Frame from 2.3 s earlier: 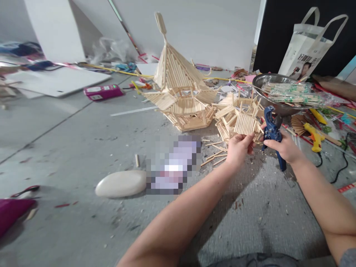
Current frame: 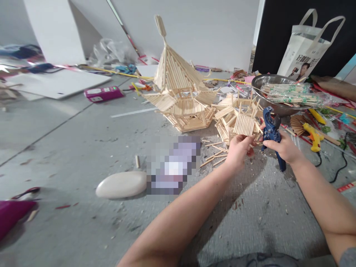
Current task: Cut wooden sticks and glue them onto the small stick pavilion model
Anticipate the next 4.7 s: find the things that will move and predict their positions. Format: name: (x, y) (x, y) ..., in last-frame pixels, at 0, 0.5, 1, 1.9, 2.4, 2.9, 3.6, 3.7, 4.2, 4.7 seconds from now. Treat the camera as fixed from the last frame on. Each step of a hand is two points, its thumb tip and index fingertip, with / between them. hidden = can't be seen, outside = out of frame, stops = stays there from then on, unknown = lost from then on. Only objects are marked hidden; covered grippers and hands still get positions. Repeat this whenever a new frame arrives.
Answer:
blue pipe cutter: (271, 133) (272, 133) (289, 132) (310, 135) (285, 149) (265, 161) (272, 165) stops
short wooden stick: hidden hidden (254, 131) (259, 161) (266, 184) (270, 184) (263, 194) stops
short wooden stick: hidden hidden hidden (270, 139) (270, 139) (270, 139) (270, 139) (270, 139) (276, 137) (261, 134)
left hand: (255, 136)/(253, 139) (256, 141)/(252, 140) (255, 134)/(252, 139) (257, 170)/(255, 177) (257, 190)/(255, 194) (260, 190)/(259, 195) (256, 194)/(251, 196) (258, 197)/(252, 196) (257, 169)/(258, 172) (262, 144)/(262, 151)
right hand: (263, 142)/(262, 130) (265, 141)/(263, 130) (279, 142)/(275, 129) (294, 145)/(290, 130) (281, 158)/(275, 143) (264, 172)/(260, 155) (275, 140)/(271, 138) (273, 138)/(270, 138) (275, 137)/(273, 134) (260, 135)/(263, 133)

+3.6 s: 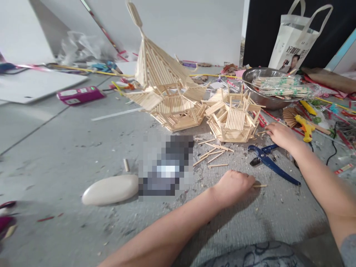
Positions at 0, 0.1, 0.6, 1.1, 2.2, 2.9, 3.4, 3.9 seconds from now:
short wooden stick: (263, 133) (263, 133) (269, 130) (254, 128) (247, 123) (247, 124) (247, 129) (256, 140)
left hand: (252, 187)/(247, 190) (254, 189)/(248, 190) (251, 162)/(253, 166) (255, 138)/(255, 145) (247, 129)/(246, 141) (248, 131)/(246, 139) (250, 135)/(247, 142) (256, 148)/(256, 150)
right hand: (268, 133)/(265, 132) (267, 132)/(264, 132) (268, 130)/(266, 127) (253, 129)/(255, 127) (252, 130)/(245, 122) (252, 131)/(245, 122) (257, 127)/(252, 117) (255, 138)/(255, 139)

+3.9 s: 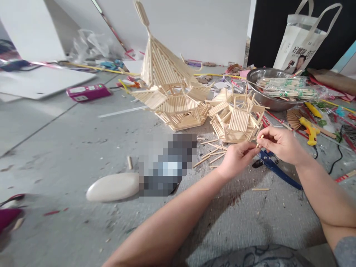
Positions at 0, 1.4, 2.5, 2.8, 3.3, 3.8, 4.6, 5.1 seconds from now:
blue pipe cutter: (270, 161) (288, 138) (274, 142) (270, 146) (268, 148) (268, 149) (278, 138) (267, 147)
short wooden stick: (259, 142) (255, 139) (258, 143) (259, 150) (258, 152) (259, 152) (259, 144) (258, 149)
left hand: (258, 150)/(259, 152) (255, 149)/(257, 151) (254, 151)/(254, 158) (257, 155)/(256, 161) (257, 156)/(255, 164) (259, 157)/(255, 166) (256, 153)/(255, 163) (256, 154)/(255, 163)
right hand: (258, 140)/(258, 142) (298, 164)/(293, 155) (271, 152)/(273, 138) (268, 156)/(268, 142) (268, 157)/(266, 143) (268, 158)/(267, 147) (270, 149)/(270, 142) (267, 156)/(266, 142)

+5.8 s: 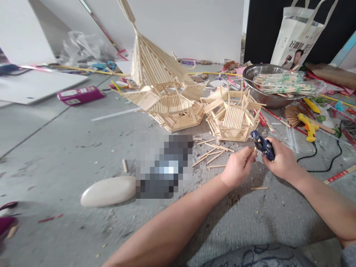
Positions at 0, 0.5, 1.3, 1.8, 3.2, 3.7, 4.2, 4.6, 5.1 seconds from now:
blue pipe cutter: (264, 145) (264, 145) (264, 147) (266, 145) (266, 144) (262, 152) (265, 156) stops
short wooden stick: (255, 149) (255, 148) (256, 150) (257, 145) (244, 123) stops
left hand: (254, 154)/(253, 163) (255, 153)/(252, 163) (256, 155)/(252, 165) (256, 154)/(254, 164) (244, 126)/(244, 137) (244, 125)/(245, 138) (244, 125)/(245, 137) (245, 127)/(244, 137) (247, 130)/(244, 138)
right hand: (265, 154)/(263, 142) (264, 154)/(263, 141) (267, 156)/(265, 147) (264, 156)/(268, 157) (268, 153)/(266, 146) (261, 164)/(261, 145) (253, 125)/(246, 122) (248, 125)/(242, 119) (249, 126)/(242, 118)

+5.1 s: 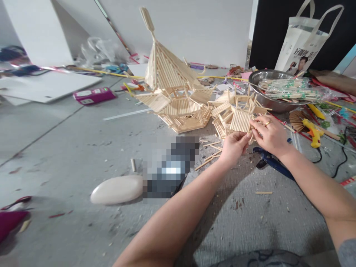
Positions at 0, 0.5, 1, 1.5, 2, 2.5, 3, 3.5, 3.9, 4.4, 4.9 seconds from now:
blue pipe cutter: (270, 159) (270, 159) (270, 159) (269, 153) (291, 147) (281, 134) (287, 142) (269, 143) (265, 146) stops
short wooden stick: (250, 126) (254, 135) (265, 149) (248, 141) (251, 136) (250, 139) (250, 139) (258, 144) (255, 147) (254, 149) (256, 150)
left hand: (253, 133)/(249, 141) (257, 141)/(253, 147) (263, 157)/(264, 161) (248, 146)/(249, 149) (250, 144)/(252, 144) (254, 145)/(253, 153) (254, 144)/(253, 153) (258, 150)/(258, 155) (258, 152)/(257, 157) (258, 152)/(257, 160) (258, 153)/(256, 163)
right hand: (255, 130)/(248, 122) (265, 136)/(262, 124) (269, 152)/(268, 148) (278, 162)/(278, 160) (298, 161)/(295, 153) (282, 147)/(277, 147) (286, 161)/(272, 151) (272, 155)/(269, 139) (270, 158)/(266, 142) (270, 158)/(267, 144) (270, 158)/(268, 149)

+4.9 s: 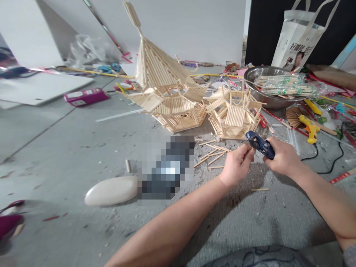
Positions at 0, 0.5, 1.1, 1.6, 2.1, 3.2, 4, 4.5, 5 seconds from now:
right hand: (267, 155)/(264, 146) (263, 155)/(266, 155) (264, 153)/(262, 139) (264, 155)/(263, 143) (264, 154)/(263, 142) (264, 155)/(263, 144) (264, 156)/(264, 147) (265, 157)/(265, 150) (262, 156)/(265, 156)

